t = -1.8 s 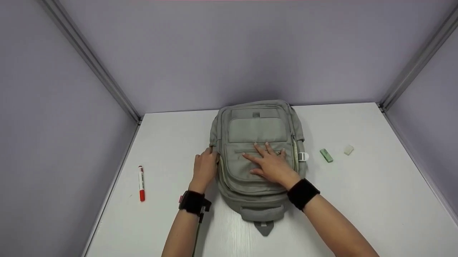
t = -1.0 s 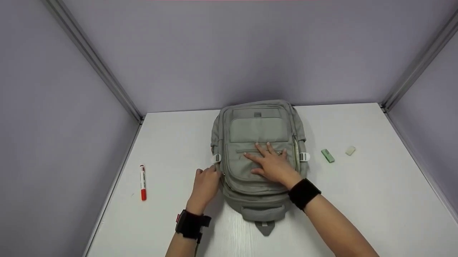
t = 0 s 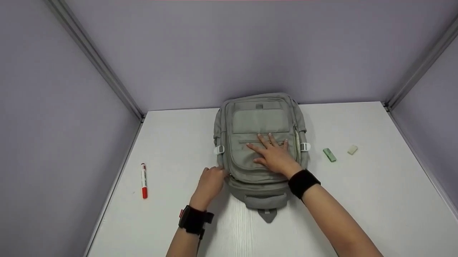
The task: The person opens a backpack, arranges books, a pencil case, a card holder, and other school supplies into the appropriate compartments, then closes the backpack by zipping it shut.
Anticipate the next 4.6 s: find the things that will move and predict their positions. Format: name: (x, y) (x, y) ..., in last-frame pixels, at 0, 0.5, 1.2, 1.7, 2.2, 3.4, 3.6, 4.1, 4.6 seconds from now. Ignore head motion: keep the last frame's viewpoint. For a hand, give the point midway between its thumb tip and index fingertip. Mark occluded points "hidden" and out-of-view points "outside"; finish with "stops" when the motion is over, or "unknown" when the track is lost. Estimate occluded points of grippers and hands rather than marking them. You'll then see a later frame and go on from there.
left hand: (223, 176) (234, 188) (243, 183) (250, 182) (240, 175) (239, 177) (239, 177) (250, 181) (270, 179)

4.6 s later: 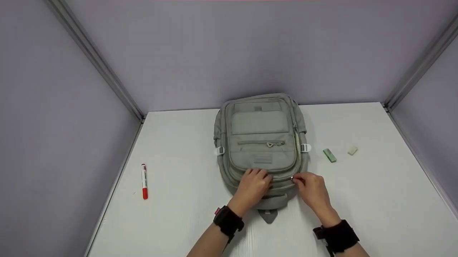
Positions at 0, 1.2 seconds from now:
right hand: (293, 178) (304, 150)

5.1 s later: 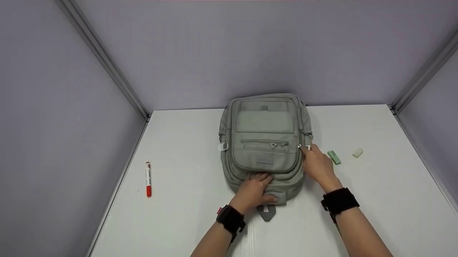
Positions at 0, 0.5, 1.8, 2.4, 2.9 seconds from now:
left hand: (274, 188) (274, 188) (274, 189) (277, 177) (275, 179)
right hand: (303, 152) (302, 168) (278, 180) (276, 179) (281, 169)

